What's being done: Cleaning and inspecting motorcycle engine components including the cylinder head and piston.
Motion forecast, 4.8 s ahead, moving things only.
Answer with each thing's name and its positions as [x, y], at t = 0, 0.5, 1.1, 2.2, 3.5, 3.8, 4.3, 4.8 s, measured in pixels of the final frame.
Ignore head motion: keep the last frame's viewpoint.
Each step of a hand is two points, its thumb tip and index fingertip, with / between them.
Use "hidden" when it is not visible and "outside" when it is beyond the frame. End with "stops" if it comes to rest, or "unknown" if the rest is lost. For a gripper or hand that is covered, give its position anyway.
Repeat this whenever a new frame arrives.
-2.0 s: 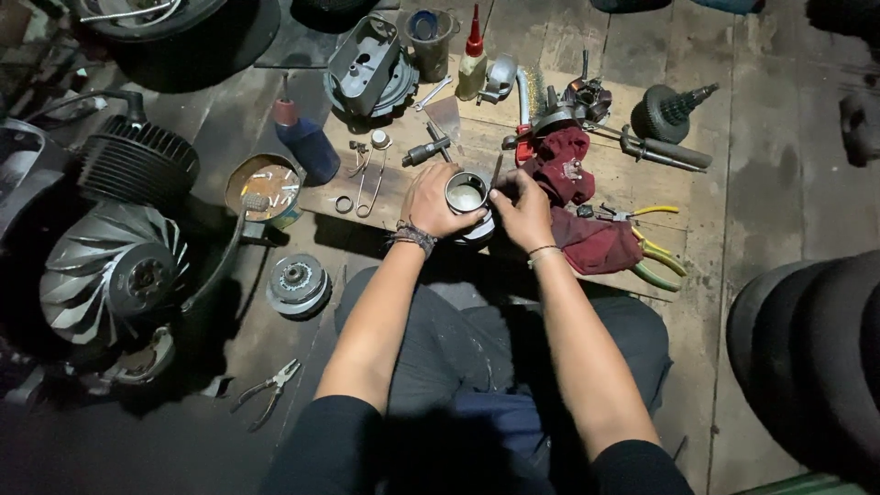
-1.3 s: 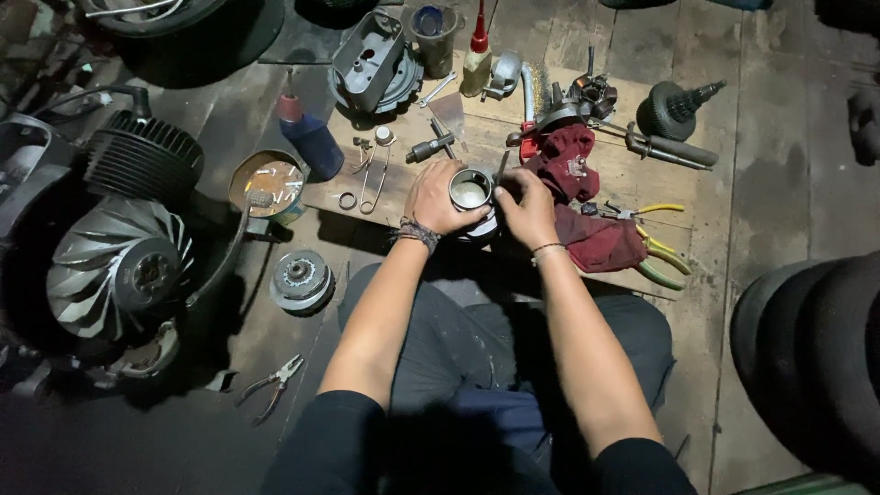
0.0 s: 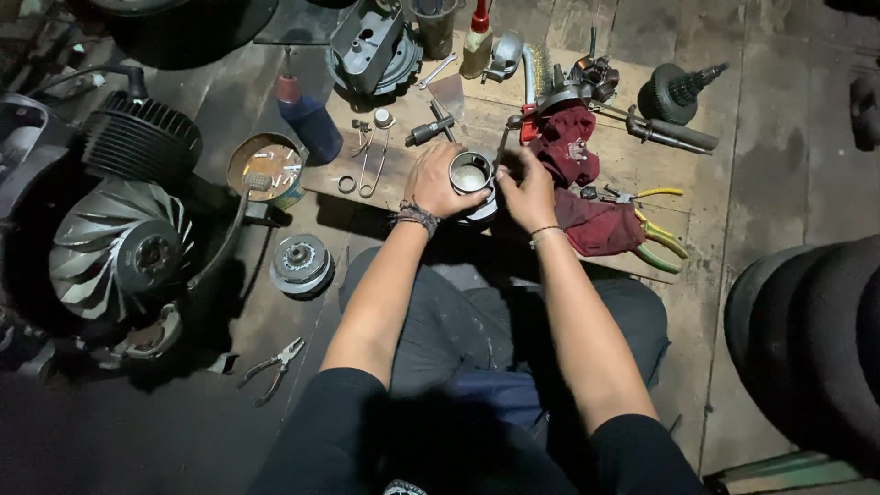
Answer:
long thin metal rod tool: [499, 155] [496, 160] [499, 156] [497, 160] [570, 156] [564, 168] [560, 184] [563, 196]
blue ring oil seal: [429, 4] [429, 4] [429, 4] [429, 4] [429, 4] outside outside outside
left hand: [487, 194]/[465, 153] [486, 194]/[465, 152] [487, 195]/[465, 152] [484, 198]/[463, 155] [442, 28]/outside [436, 9]/outside outside outside
right hand: [500, 174]/[505, 156] [500, 174]/[499, 162] [497, 176]/[501, 159] [495, 175]/[498, 162] [571, 164]/[565, 158] [565, 176]/[557, 168] [563, 189]/[555, 182] [565, 199]/[557, 191]

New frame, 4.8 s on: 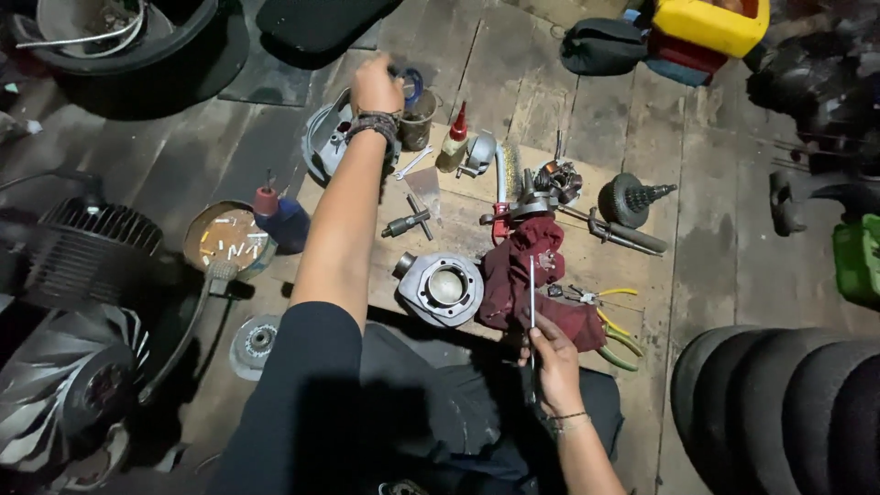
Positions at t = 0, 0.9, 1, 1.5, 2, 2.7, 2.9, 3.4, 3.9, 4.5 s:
long thin metal rod tool: [532, 325] [530, 330] [527, 331] [525, 331] [526, 330] [563, 387] [582, 422] [615, 433] [635, 462] [625, 484]
blue ring oil seal: [408, 84] [410, 112] [408, 113] hidden hidden [411, 299] [422, 327] [496, 350] [506, 342] [530, 357]
left hand: [394, 83]/[391, 65] [398, 88]/[400, 90] [391, 96]/[402, 89] [390, 102]/[392, 91] [390, 76]/[385, 55] [417, 296]/[408, 283] [420, 328]/[415, 317] [476, 364]/[471, 350] [482, 351]/[485, 335] [502, 362]/[511, 348]
right hand: [535, 332]/[526, 314] [532, 338]/[524, 320] [531, 339]/[522, 321] [527, 339]/[520, 322] [528, 337]/[520, 319] [566, 402]/[570, 366] [594, 442]/[587, 392] [616, 464]/[621, 415] [660, 458]/[622, 440] [605, 468]/[604, 418]

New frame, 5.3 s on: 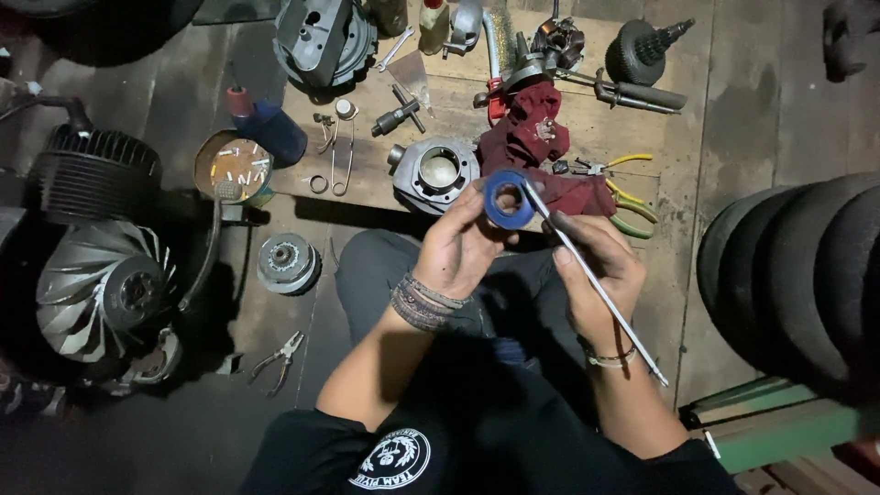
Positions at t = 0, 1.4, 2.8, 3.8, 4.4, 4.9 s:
long thin metal rod tool: [595, 283] [597, 287] [587, 291] [584, 293] [579, 273] [578, 277]
blue ring oil seal: [509, 199] [502, 216] [496, 215] [484, 215] [490, 210] [486, 205]
left hand: [480, 196]/[496, 178] [462, 195]/[500, 174] [463, 201]/[490, 187] [459, 199]/[484, 185] [463, 200]/[487, 174] [459, 191]/[483, 174]
right hand: [556, 247]/[559, 224] [555, 245]/[551, 229] [544, 255]/[540, 236] [539, 253]/[533, 233] [536, 245]/[530, 222] [534, 249]/[532, 225]

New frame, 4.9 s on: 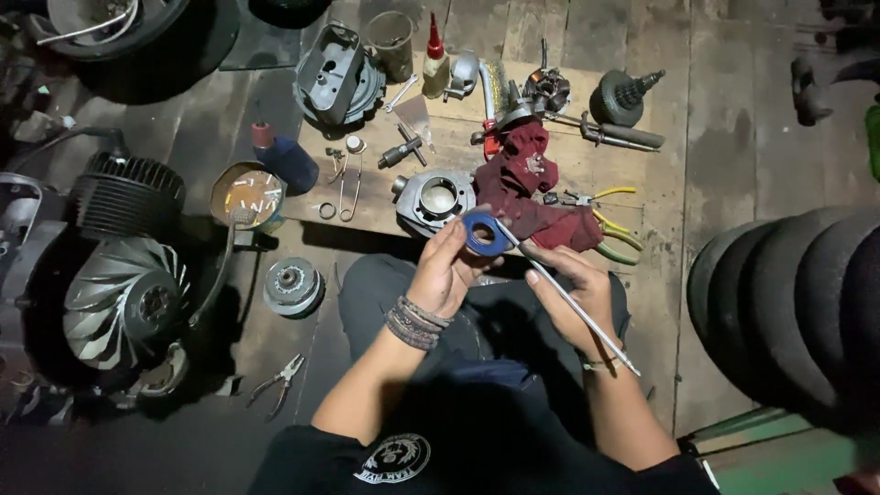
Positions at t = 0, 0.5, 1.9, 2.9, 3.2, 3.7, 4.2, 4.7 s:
left hand: [459, 218]/[482, 205] [461, 224]/[482, 204] [459, 224]/[480, 219] [448, 227]/[470, 216] [464, 229]/[484, 218] [456, 223]/[477, 213] [467, 226]/[490, 223] [453, 217]/[487, 229]

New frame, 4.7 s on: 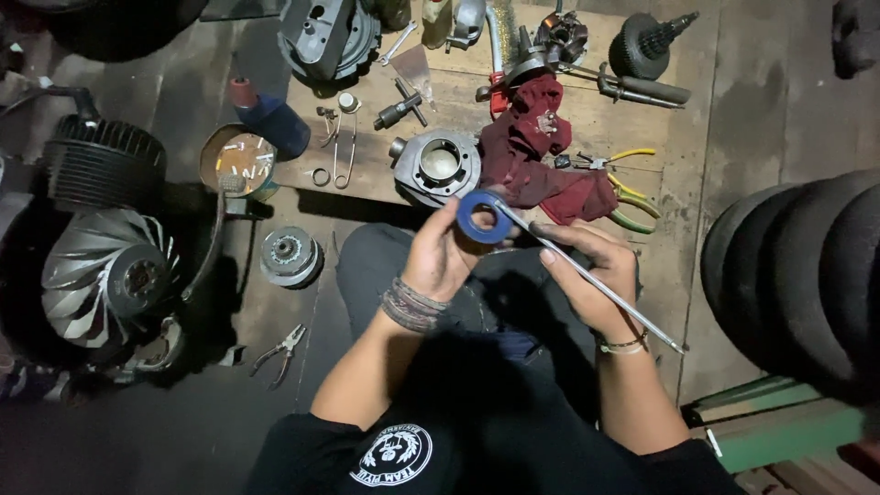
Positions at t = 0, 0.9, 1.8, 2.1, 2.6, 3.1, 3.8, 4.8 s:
blue ring oil seal: [484, 217] [500, 229] [482, 232] [480, 228] [474, 224] [480, 230] [482, 238] [476, 237]
left hand: [456, 186]/[493, 199] [472, 191]/[506, 205] [458, 188]/[502, 219] [457, 183]/[501, 208] [442, 193]/[494, 181] [446, 193]/[502, 199] [440, 190]/[508, 213] [446, 190]/[510, 211]
right hand: [542, 252]/[538, 231] [543, 255]/[541, 233] [542, 257]/[536, 238] [544, 256]/[539, 238] [540, 261]/[534, 244] [535, 254]/[529, 237] [527, 258]/[519, 242] [527, 260]/[518, 243]

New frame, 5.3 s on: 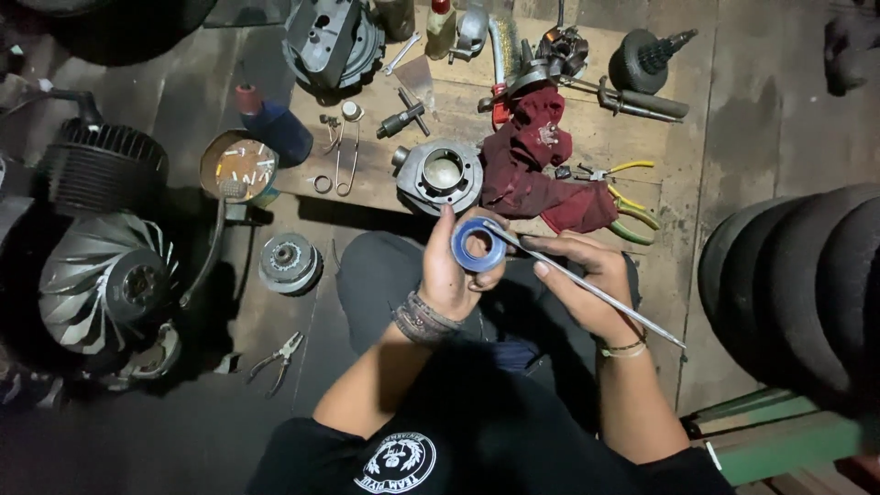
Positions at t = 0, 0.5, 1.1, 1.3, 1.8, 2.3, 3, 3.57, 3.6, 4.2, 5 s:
long thin metal rod tool: [587, 285] [591, 286] [616, 291] [604, 296] [599, 288] [575, 295] [594, 285] [575, 286] [579, 285] [590, 289] [578, 302]
blue ring oil seal: [477, 245] [483, 243] [491, 248] [501, 247] [478, 239] [481, 239] [484, 241] [499, 262] [503, 260] [482, 237] [475, 236]
left hand: [441, 201]/[498, 217] [449, 198]/[503, 218] [465, 195]/[519, 222] [469, 197]/[521, 223] [445, 191]/[502, 213] [446, 195]/[501, 215] [446, 192]/[501, 214] [472, 200]/[520, 237] [468, 203]/[518, 232] [453, 219]/[489, 212] [466, 238]/[471, 208]
right hand: [533, 264]/[528, 247] [540, 261]/[535, 246] [557, 260]/[550, 246] [548, 265]/[542, 248] [542, 261]/[538, 245] [531, 261]/[527, 249] [550, 256]/[537, 249] [522, 264]/[533, 258] [527, 260]/[538, 255] [557, 252]/[543, 222] [536, 259]/[518, 241]

